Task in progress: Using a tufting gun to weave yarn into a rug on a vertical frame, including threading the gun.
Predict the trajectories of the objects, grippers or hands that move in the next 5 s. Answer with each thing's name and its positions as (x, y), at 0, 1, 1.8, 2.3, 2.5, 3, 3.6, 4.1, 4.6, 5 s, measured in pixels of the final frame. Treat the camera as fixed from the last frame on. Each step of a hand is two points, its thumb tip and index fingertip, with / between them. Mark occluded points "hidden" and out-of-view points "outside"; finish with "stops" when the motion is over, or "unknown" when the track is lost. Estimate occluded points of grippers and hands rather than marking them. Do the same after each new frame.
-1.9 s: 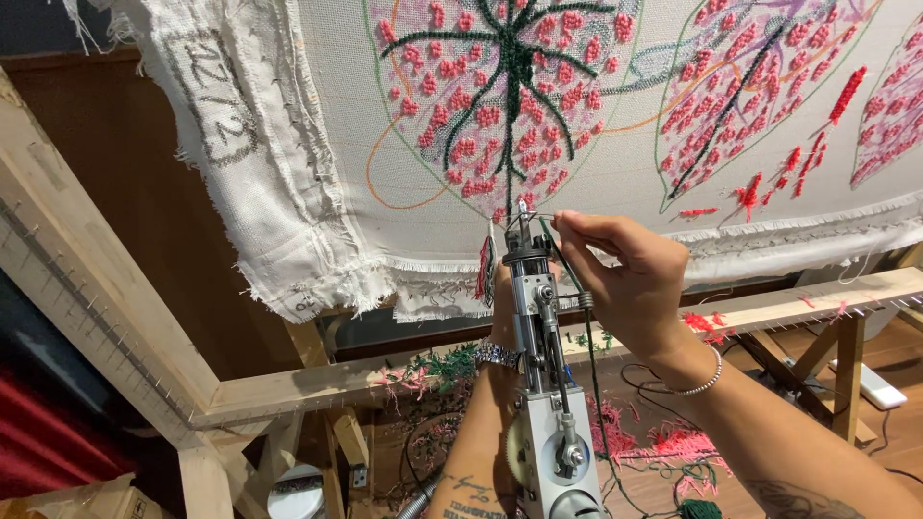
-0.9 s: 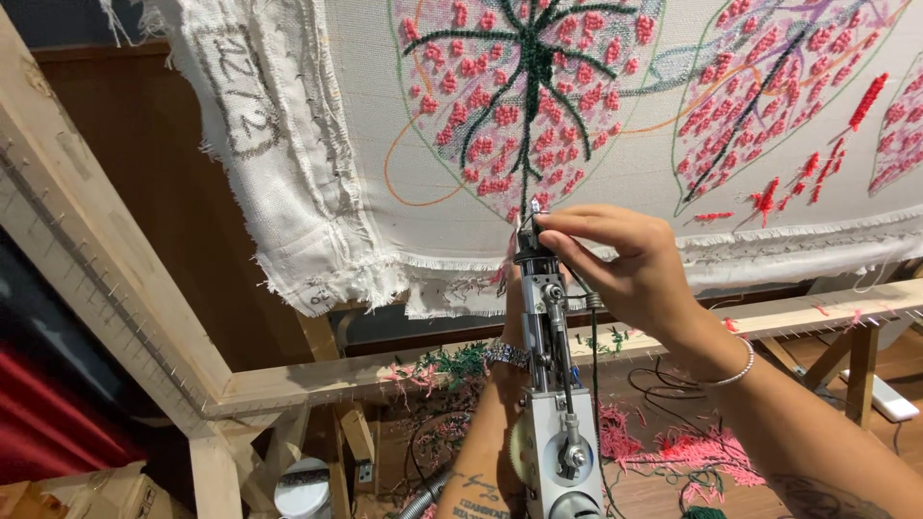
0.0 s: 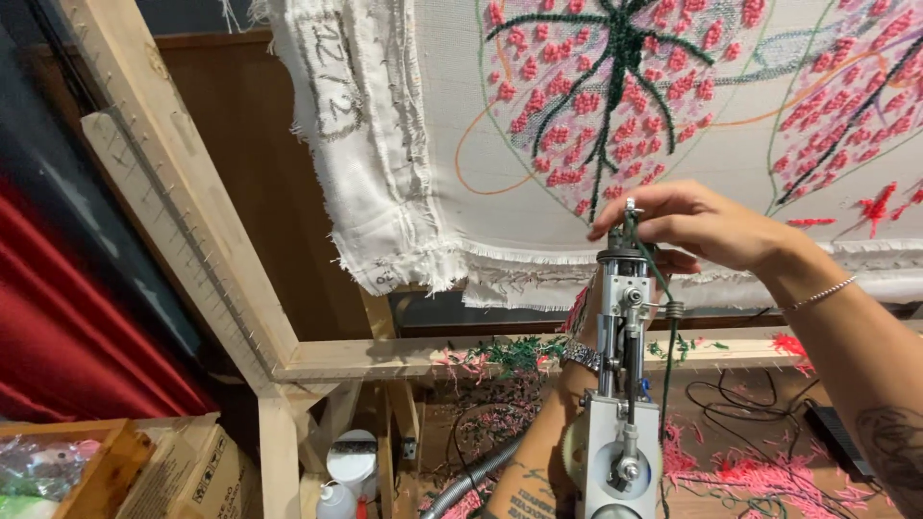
silver and blue tufting gun: (625, 415) (614, 398) (608, 396) (610, 402) (616, 404) (596, 400) (601, 410) (599, 409) (658, 395) (664, 386)
dark green yarn strand: (659, 274) (648, 264) (640, 267) (641, 273) (648, 275) (702, 215) (637, 322) (637, 322) (671, 282) (701, 278)
wire threader with yarn tassel: (580, 306) (714, 299) (833, 338) (725, 363) (724, 388) (710, 340) (684, 310) stops
left hand: (595, 248)/(615, 250) (619, 234)/(672, 241) (603, 228)/(643, 223) (647, 250)/(658, 235) (649, 250)/(655, 230) (627, 252)/(630, 256) (592, 241)/(622, 239) (599, 244)/(627, 237) (585, 245)/(581, 243) (558, 252)/(544, 238)
right hand: (639, 229)/(606, 226) (731, 219)/(717, 214) (793, 241)/(785, 237) (693, 244)/(681, 251) (687, 254)/(676, 263) (805, 196)/(798, 209) (773, 205)/(781, 200) (744, 216)/(748, 213) (705, 313)/(672, 314) (753, 312)/(743, 326)

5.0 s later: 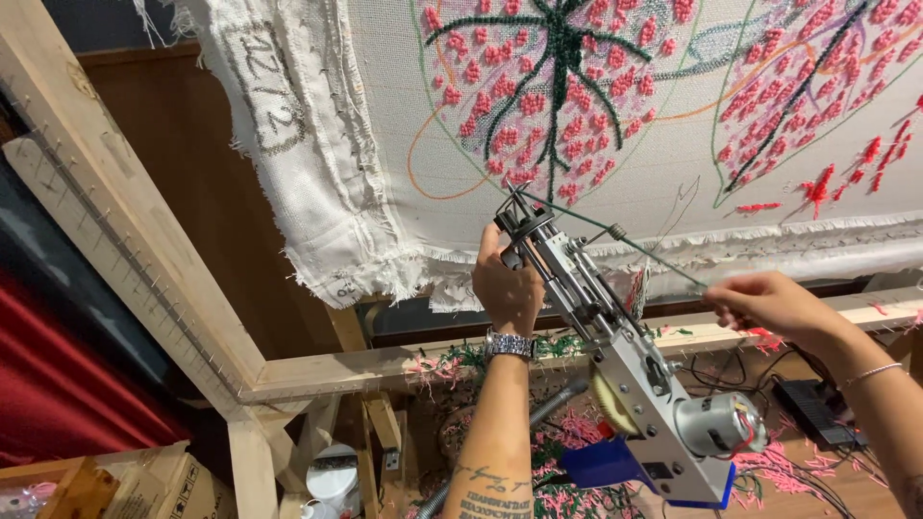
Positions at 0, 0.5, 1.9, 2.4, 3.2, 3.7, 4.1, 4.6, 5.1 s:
silver and blue tufting gun: (632, 369) (641, 367) (649, 364) (644, 355) (642, 327) (696, 255) (719, 219) (796, 219) (815, 218)
dark green yarn strand: (663, 261) (640, 255) (661, 259) stops
left hand: (524, 243)/(509, 229) (529, 227)/(521, 223) (527, 234)/(519, 230) (515, 245)/(507, 239) (514, 255)/(510, 244) (531, 241)/(532, 240) (570, 252)/(556, 241) (608, 248)/(609, 263) (613, 243)/(618, 255)
right hand: (713, 291)/(704, 304) (650, 273)/(622, 266) (714, 323)/(695, 322) (720, 422)/(688, 388) (688, 516)/(669, 450) (731, 327)/(725, 334) (781, 273)/(759, 279) (858, 302)/(834, 301) (867, 342)/(840, 322)

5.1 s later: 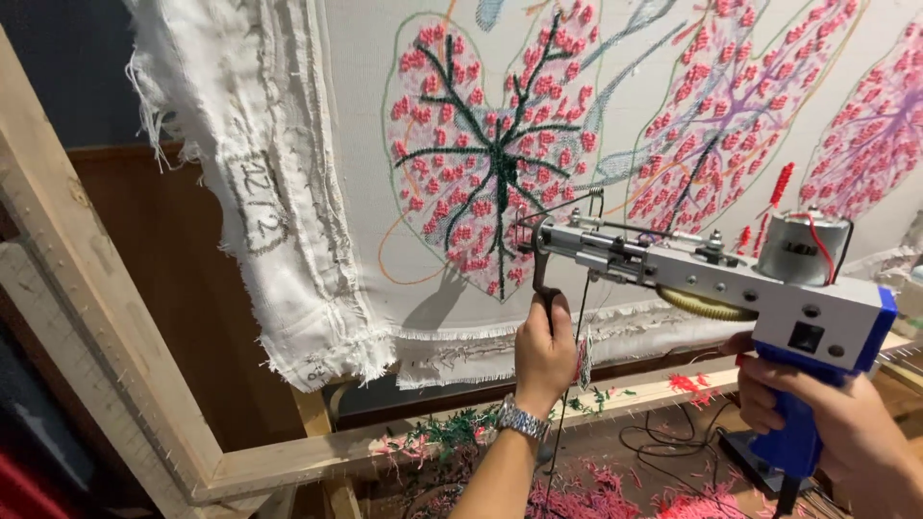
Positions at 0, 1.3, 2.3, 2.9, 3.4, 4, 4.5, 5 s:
silver and blue tufting gun: (704, 274) (687, 225) (612, 226) (610, 223) (616, 224) (653, 217) (701, 236) (696, 246)
dark green yarn strand: (581, 317) (581, 317) (581, 317) (581, 317) (581, 317) (581, 317) (584, 276) (591, 290)
left hand: (558, 303)/(563, 312) (552, 253)/(554, 267) (514, 229)/(498, 235) (510, 223)/(501, 239) (512, 219)/(501, 234) (536, 229)/(533, 241) (589, 274)/(608, 264) (598, 300)/(597, 308)
right hand: (759, 370)/(740, 356) (722, 318)/(712, 306) (622, 321)/(617, 308) (619, 313)/(607, 298) (622, 316)/(616, 305) (671, 319)/(659, 294) (737, 350)/(714, 318) (740, 359)/(720, 322)

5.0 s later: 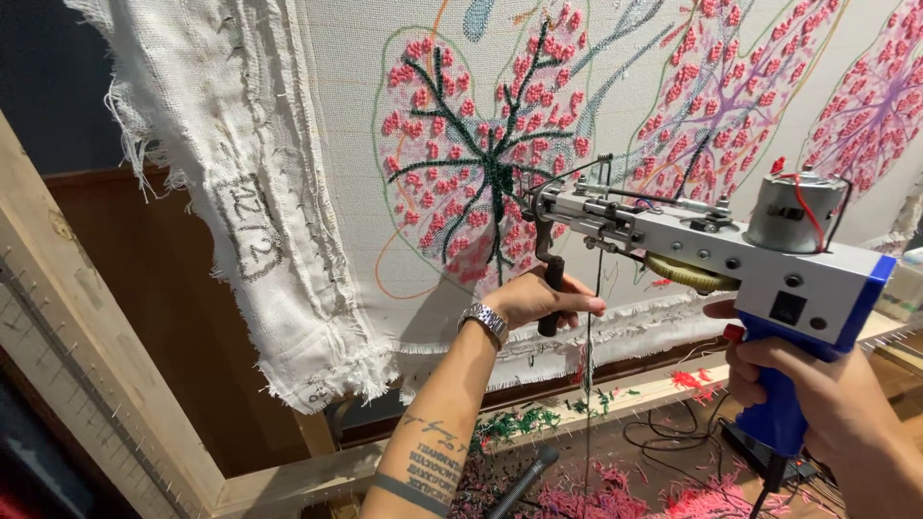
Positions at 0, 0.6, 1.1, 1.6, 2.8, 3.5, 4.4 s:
silver and blue tufting gun: (692, 245) (653, 237) (617, 236) (620, 236) (708, 248) (696, 259) (617, 247)
dark green yarn strand: (596, 300) (576, 297) (557, 286) (556, 284) (600, 292) (595, 305) (573, 302)
left hand: (599, 305)/(599, 312) (588, 288)/(590, 288) (563, 258)/(567, 255) (555, 253)/(564, 248) (604, 273)/(622, 258) (601, 301)/(605, 305) (568, 254)/(571, 256)
right hand: (745, 354)/(721, 319) (700, 340)/(683, 309) (651, 334)/(644, 308) (645, 328)/(638, 315) (750, 362)/(725, 321) (742, 366)/(717, 328) (647, 344)/(638, 326)

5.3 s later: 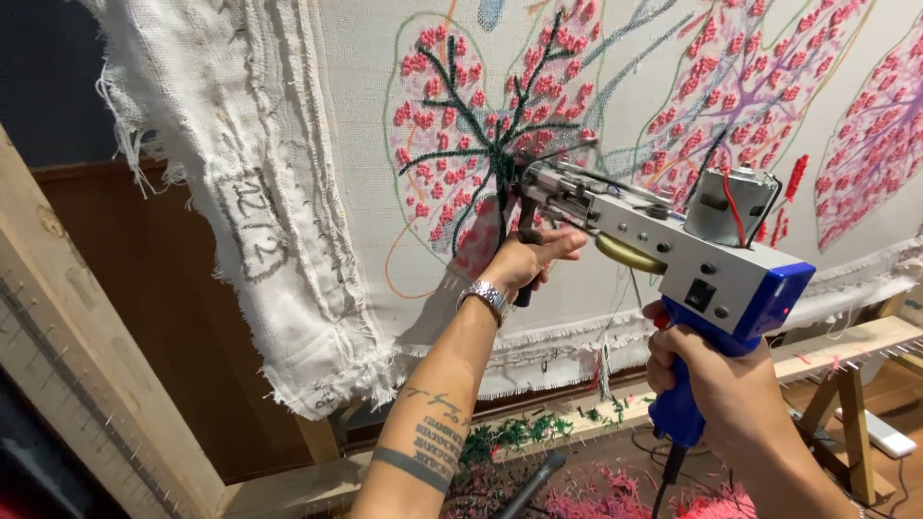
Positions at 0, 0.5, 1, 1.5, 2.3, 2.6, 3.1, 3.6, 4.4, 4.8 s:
silver and blue tufting gun: (642, 234) (707, 260) (727, 284) (710, 263) (667, 245) (647, 240) (653, 233) (669, 238) (755, 302) (734, 290)
dark green yarn strand: (635, 288) (628, 296) (643, 313) (619, 307) (610, 303) (609, 293) (631, 287) (643, 297) (660, 316) (639, 312)
left hand: (577, 238)/(581, 240) (606, 272)/(613, 256) (635, 296)/(642, 286) (629, 287)/(633, 291) (614, 281)/(607, 285) (594, 257)/(597, 259) (595, 246)/(594, 246) (597, 242)/(595, 241) (642, 294)/(650, 286) (633, 291)/(647, 278)
right hand: (665, 328)/(652, 313) (741, 373)/(711, 337) (772, 402)/(750, 355) (759, 381)/(732, 335) (708, 352)/(695, 327) (678, 342)/(666, 326) (675, 337)/(663, 323) (683, 343)/(668, 322) (791, 411)/(754, 375) (779, 402)/(753, 375)

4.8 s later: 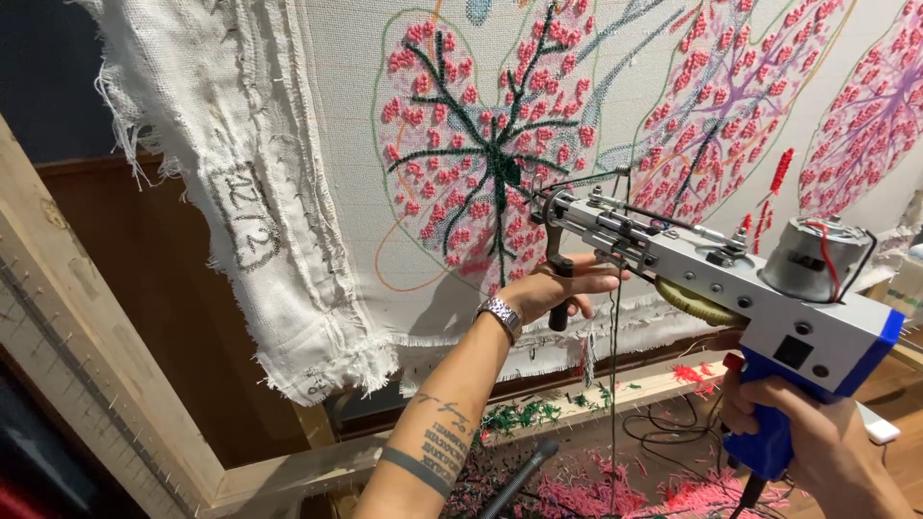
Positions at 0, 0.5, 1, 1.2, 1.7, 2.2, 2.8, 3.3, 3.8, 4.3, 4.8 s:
silver and blue tufting gun: (710, 280) (688, 263) (653, 243) (636, 233) (628, 230) (659, 242) (732, 298) (675, 358) (705, 404) (678, 410) (704, 437)
dark green yarn strand: (617, 303) (597, 304) (594, 293) (584, 284) (575, 282) (581, 280) (587, 333) (561, 379) (613, 292) (677, 296) (567, 425)
left hand: (612, 282)/(626, 269) (610, 289)/(609, 295) (602, 262)/(603, 270) (593, 243)/(594, 250) (579, 238)/(572, 228) (585, 246)/(587, 236) (607, 284)/(617, 304) (557, 327)/(571, 342) (587, 342)/(592, 351) (557, 355)/(554, 371) (570, 354)/(573, 370)
right hand: (751, 389)/(728, 363) (733, 378)/(703, 342) (694, 353)/(677, 320) (685, 334)/(671, 305) (688, 315)/(681, 278) (712, 335)/(717, 315) (781, 396)/(754, 368) (875, 369)/(748, 367) (649, 315)/(624, 296) (717, 264)/(708, 284) (638, 350)/(637, 317)

